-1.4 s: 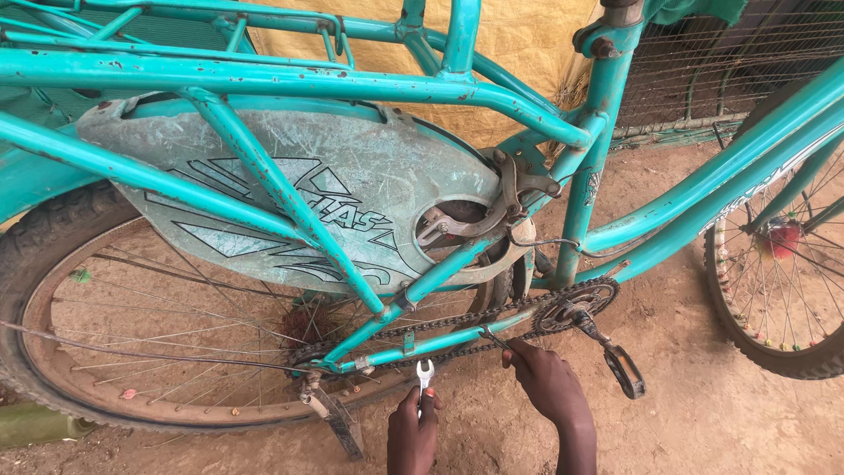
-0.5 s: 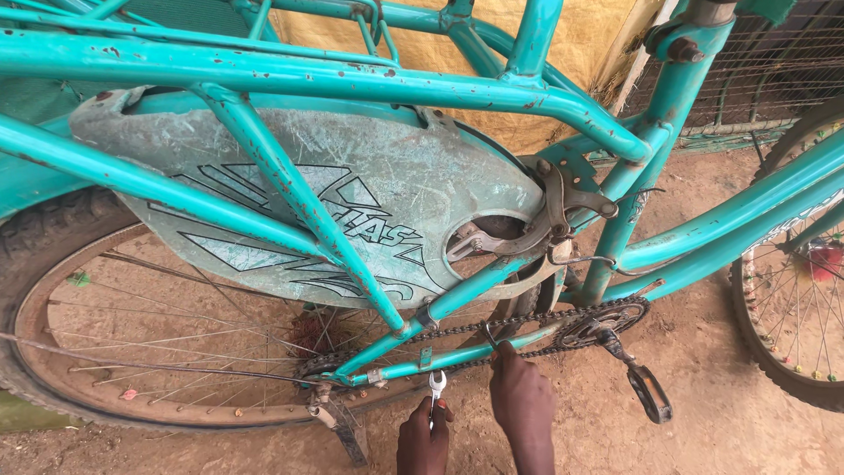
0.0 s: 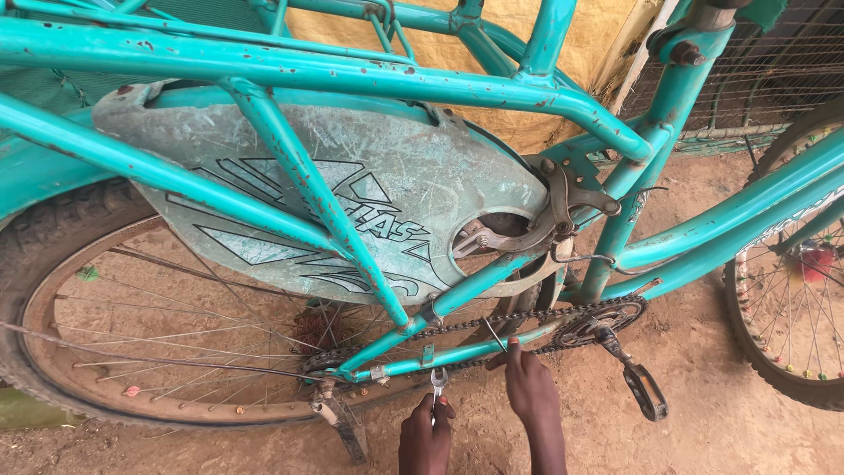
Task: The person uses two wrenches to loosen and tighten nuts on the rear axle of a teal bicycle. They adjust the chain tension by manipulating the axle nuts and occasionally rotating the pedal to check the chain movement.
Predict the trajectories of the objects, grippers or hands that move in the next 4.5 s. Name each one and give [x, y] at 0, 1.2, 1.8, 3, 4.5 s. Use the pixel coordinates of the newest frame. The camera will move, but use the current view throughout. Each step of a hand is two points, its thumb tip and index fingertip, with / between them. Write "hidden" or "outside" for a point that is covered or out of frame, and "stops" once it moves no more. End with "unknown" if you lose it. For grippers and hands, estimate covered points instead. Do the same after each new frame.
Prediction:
shiny silver open-end wrench: [437, 388] [441, 391] [431, 398] [356, 417] [317, 427]
dull steel wrench: [497, 336] [491, 340] [471, 347] [438, 383] [352, 330]
left hand: [441, 400]/[446, 409] [446, 401]/[450, 415] [435, 411]/[440, 417] [362, 430]/[371, 440] [321, 439]/[336, 446]
right hand: [516, 339]/[492, 365] [493, 358]/[492, 366] [476, 366]/[470, 374] [453, 402]/[458, 397] [348, 330]/[346, 323]

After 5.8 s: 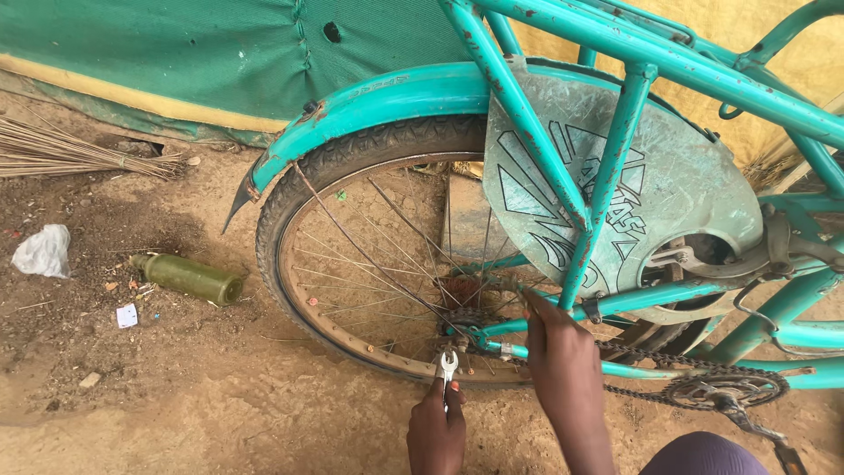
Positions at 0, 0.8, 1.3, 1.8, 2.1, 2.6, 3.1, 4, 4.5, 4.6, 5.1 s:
dull steel wrench: [525, 297] [535, 278] [538, 351] [508, 362] [504, 355] [504, 358] [503, 375] [494, 347] [518, 373] [502, 359] [516, 353]
right hand: [536, 317]/[533, 291] [548, 309]/[548, 285] [548, 370]/[551, 342] [517, 385]/[511, 373] [508, 366]/[500, 367] [505, 373]/[502, 365] [507, 405]/[505, 405] [491, 369]/[489, 376] [524, 397]/[504, 410] [511, 372]/[495, 387] [519, 366]/[505, 383]

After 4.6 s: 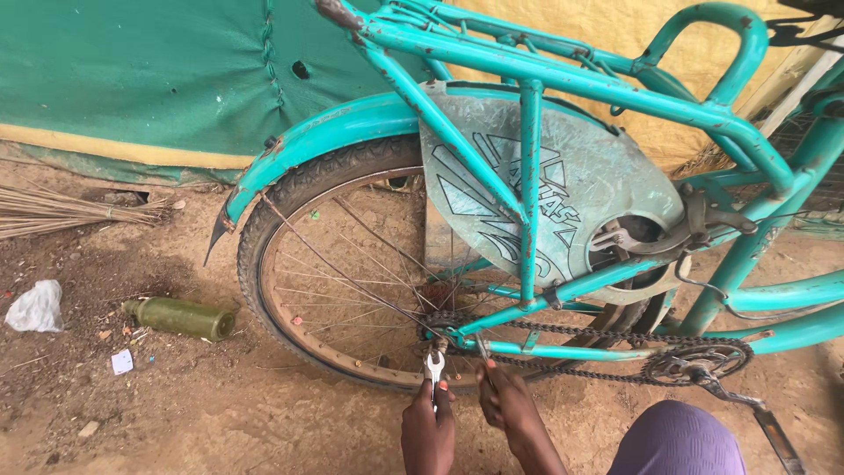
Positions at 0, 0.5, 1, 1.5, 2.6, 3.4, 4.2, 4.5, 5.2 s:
shiny silver open-end wrench: [435, 375] [440, 366] [445, 303] [390, 284] hidden [459, 269] [459, 266] [461, 271] [467, 292]
dull steel wrench: [484, 352] [495, 344] stops
left hand: [442, 384]/[447, 393] [447, 374]/[451, 377] [448, 309]/[445, 327] [435, 308]/[430, 316] [458, 304]/[448, 282] [455, 240]/[454, 241] [450, 243]/[454, 244] [448, 242]/[459, 237] [468, 248]/[462, 251]
right hand: [493, 363]/[480, 379] [499, 356]/[489, 374] [496, 357]/[488, 372] [498, 352]/[490, 368] stops

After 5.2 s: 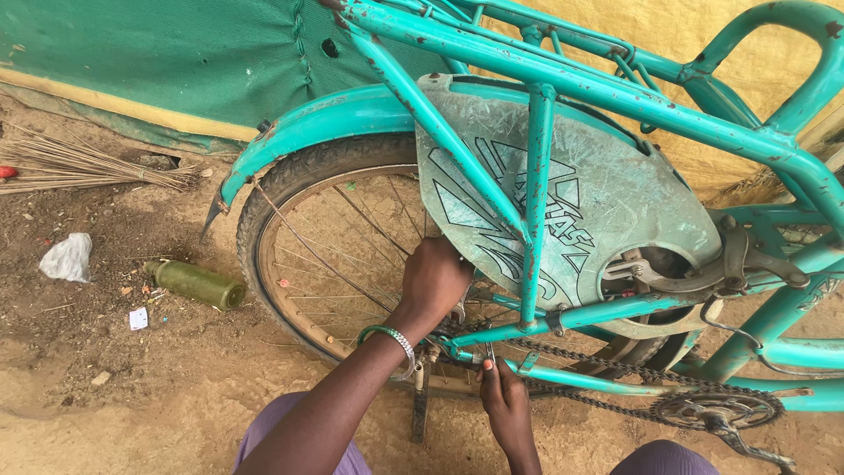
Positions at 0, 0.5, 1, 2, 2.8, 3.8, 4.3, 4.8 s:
shiny silver open-end wrench: [460, 303] [459, 312] [366, 272] [364, 284] [371, 284] [385, 289] [384, 287] [392, 291]
dull steel wrench: [491, 355] [491, 355] [490, 358] [486, 354] [503, 359] stops
left hand: [468, 256]/[461, 259] [473, 264]/[467, 262] [428, 249]/[438, 254] [440, 257]/[448, 253] [427, 252]/[450, 246] [455, 265]/[461, 263] [438, 264]/[444, 270] [446, 263]/[449, 263]
right hand: [489, 362]/[479, 382] [490, 361]/[480, 380] [492, 368]/[481, 387] [487, 365]/[479, 384] [510, 376]/[507, 389] [513, 377]/[508, 390] [511, 374]/[506, 391] [508, 372]/[503, 388]

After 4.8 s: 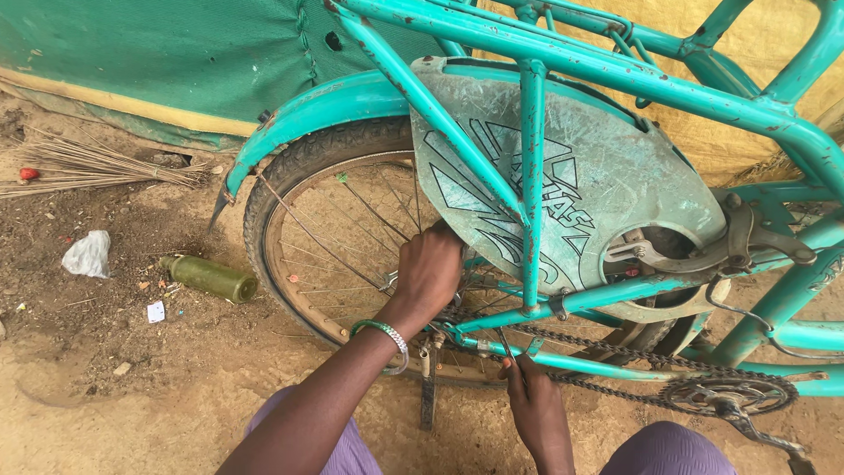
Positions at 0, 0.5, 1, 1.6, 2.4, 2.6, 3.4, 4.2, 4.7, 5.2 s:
shiny silver open-end wrench: [393, 280] [413, 272] [432, 260] [464, 241] [282, 345] [288, 340] [315, 327] [319, 323] [327, 316] [337, 315]
dull steel wrench: [505, 346] [507, 346] [510, 347] [536, 360] [459, 286] [451, 283] [459, 276] [462, 273] [460, 270] [466, 273]
left hand: [446, 251]/[450, 251] [465, 262]/[465, 263] [479, 260]/[483, 256] [462, 254]/[458, 235] [366, 294]/[366, 269] [362, 298]/[366, 269] [392, 290]/[393, 256] [390, 286]/[395, 259] [398, 278]/[401, 256] [405, 282]/[410, 253]
right hand: [510, 360]/[506, 375] [512, 359]/[508, 372] [515, 358]/[511, 368] [541, 379]/[541, 378] [496, 301]/[463, 273] [463, 281]/[462, 270] [472, 257]/[471, 264] [475, 251]/[475, 261] [473, 258]/[471, 271] [467, 271]/[470, 281]

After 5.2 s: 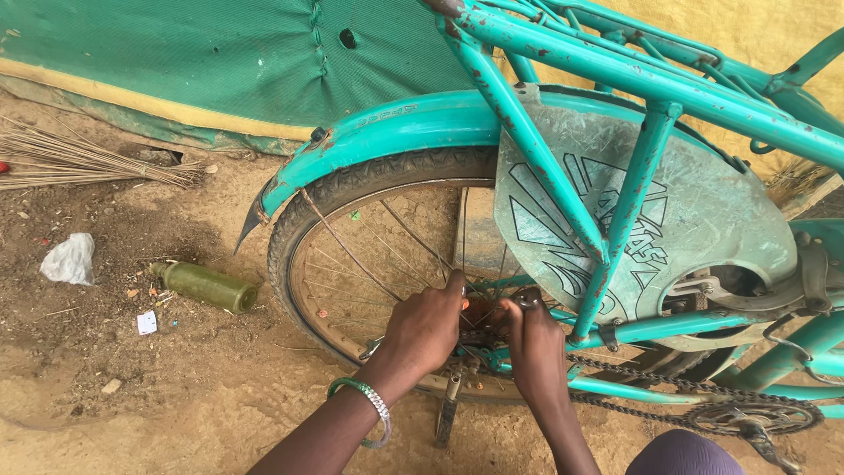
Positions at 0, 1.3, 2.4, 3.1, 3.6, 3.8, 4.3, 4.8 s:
shiny silver open-end wrench: [373, 347] [420, 385] [417, 383] [418, 376] [411, 376] [409, 382] [432, 339] [424, 356]
dull steel wrench: [508, 305] [532, 368] [491, 354] [491, 361] [529, 366] [495, 362] [493, 351] [512, 336]
left hand: [447, 313]/[450, 282] [470, 336]/[469, 332] [469, 336]/[472, 329] [469, 339]/[475, 330] [465, 344]/[474, 336] [470, 346]/[481, 337] [429, 349]/[432, 345] [415, 368]/[414, 375]
right hand: [510, 303]/[510, 312] [532, 361]/[533, 363] [490, 375]/[487, 382] [486, 380]/[477, 393] [522, 398]/[515, 402] [507, 388]/[504, 385] [493, 377]/[492, 380] [509, 380]/[501, 382]

